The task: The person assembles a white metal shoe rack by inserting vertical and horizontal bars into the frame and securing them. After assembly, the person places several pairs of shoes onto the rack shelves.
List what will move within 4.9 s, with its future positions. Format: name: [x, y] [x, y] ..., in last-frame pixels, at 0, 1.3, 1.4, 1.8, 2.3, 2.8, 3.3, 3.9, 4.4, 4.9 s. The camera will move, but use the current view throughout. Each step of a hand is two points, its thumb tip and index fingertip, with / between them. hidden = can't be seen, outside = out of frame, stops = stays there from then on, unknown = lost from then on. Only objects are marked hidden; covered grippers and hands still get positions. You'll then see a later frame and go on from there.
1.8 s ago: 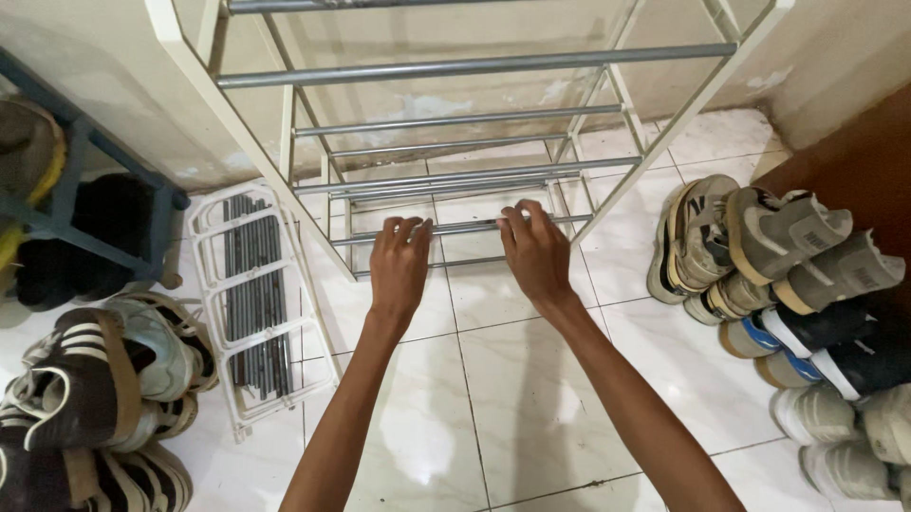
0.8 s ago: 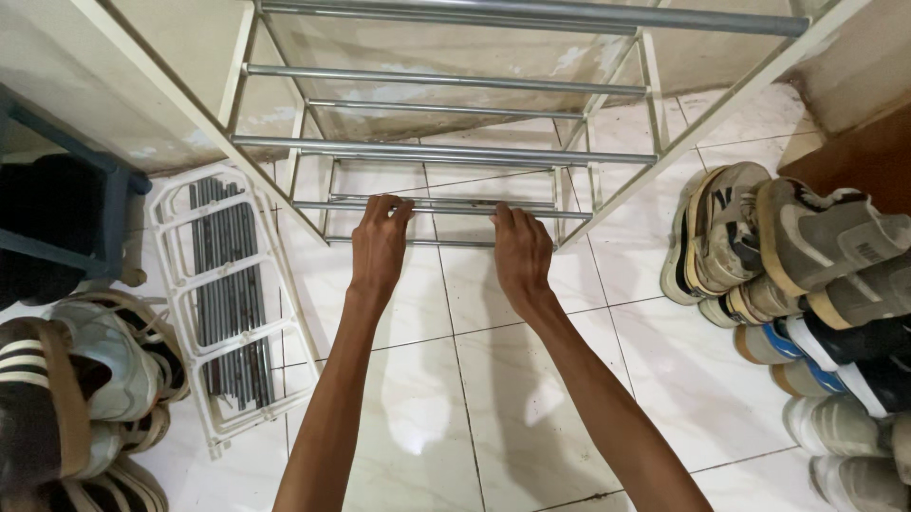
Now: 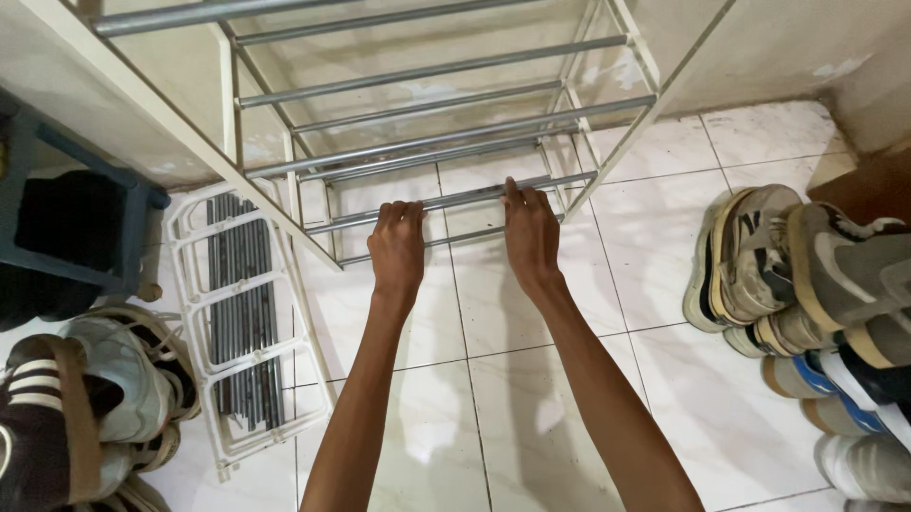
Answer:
white metal shoe rack: [434, 97] [449, 86] [449, 85] [432, 158] stops
gray high-top sneaker: [851, 267] [851, 267] [851, 267] [851, 267] [851, 267] [851, 267] [851, 267] [836, 277] [823, 268] [704, 242]
gray high-top sneaker: [883, 338] [883, 338] [883, 338] [883, 338] [883, 338] [883, 338] [883, 338] [905, 325] [906, 317] [782, 276]
left hand: [421, 212]/[419, 205] [429, 205]/[427, 194] [431, 206]/[429, 195] [472, 215]/[471, 204] [598, 259]/[594, 244] [726, 327]/[714, 311] [837, 360]/[851, 332] [844, 345]/outside [818, 330]/[871, 293] [697, 316]/[732, 277]
right hand: [507, 202]/[512, 181] [504, 201]/[515, 174] [504, 202]/[515, 175] [536, 207]/[544, 195] [649, 270]/[653, 262] [768, 361]/[768, 354] outside [890, 358]/outside [881, 357]/outside [756, 339]/[825, 314]

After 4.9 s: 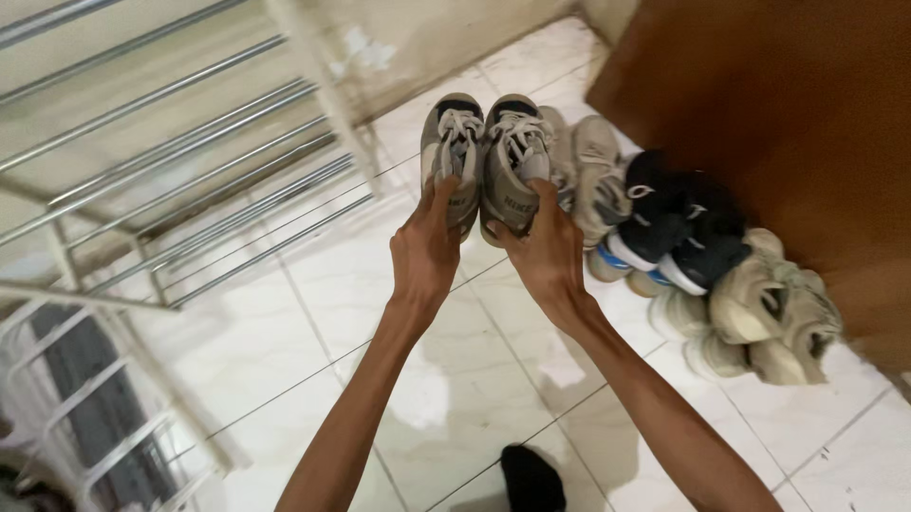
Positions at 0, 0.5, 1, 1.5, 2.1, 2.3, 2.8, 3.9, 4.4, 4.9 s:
gray high-top sneaker: [451, 156] [381, 228] [323, 255] [200, 309] [136, 311] [133, 297] [141, 298] [157, 308] stops
gray high-top sneaker: [515, 164] [440, 228] [386, 252] [273, 283] [198, 281] [200, 271] [203, 272] stops
left hand: [452, 226]/[453, 181] [372, 290]/[363, 249] [329, 319]/[306, 285] [230, 377]/[185, 356] [172, 370]/[141, 359] [164, 353]/[136, 338] [171, 348]/[147, 336] [244, 296]/[227, 279] [427, 261]/[418, 236] [547, 236]/[561, 192]
right hand: [494, 227]/[533, 184] [406, 292]/[432, 243] [354, 325]/[376, 278] [261, 365]/[274, 329] [197, 354]/[202, 331] [198, 337]/[205, 317] [198, 340]/[205, 317] [280, 274]/[282, 256] [481, 233]/[486, 230] [597, 246]/[631, 208]

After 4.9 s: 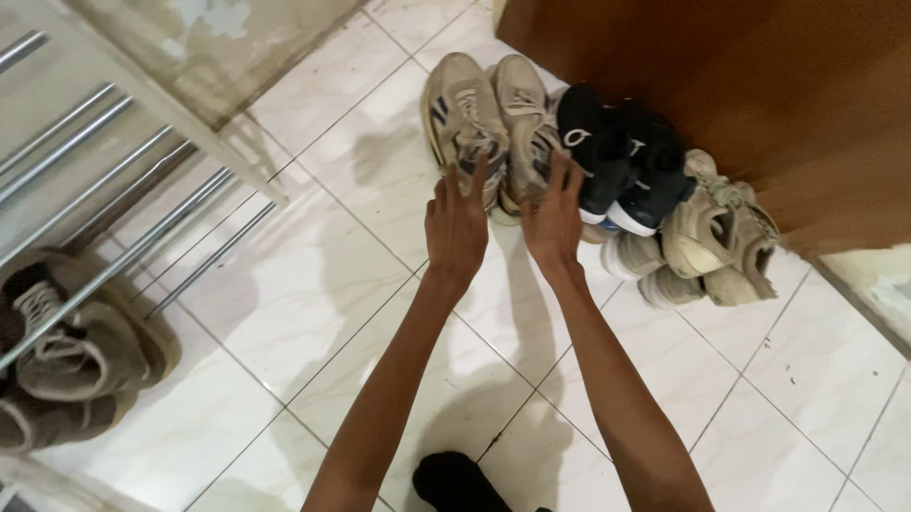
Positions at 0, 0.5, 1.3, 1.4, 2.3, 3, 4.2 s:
beige sneaker with dark stripes: [465, 121] [465, 132] [324, 215] [305, 232] [103, 351] [85, 303] [130, 267]
beige sneaker with dark stripes: [525, 125] [525, 134] [386, 209] [365, 223] [179, 329] [164, 265] [175, 229]
left hand: [471, 204]/[474, 152] [471, 196]/[468, 169] [325, 285]/[316, 264] [309, 303]/[297, 280] [141, 409]/[107, 402] [136, 353]/[106, 347] [185, 318]/[162, 307]
right hand: [527, 202]/[554, 153] [528, 192]/[539, 173] [384, 273]/[389, 253] [364, 287]/[368, 270] [214, 388]/[193, 378] [207, 311]/[193, 305] [218, 286]/[211, 265]

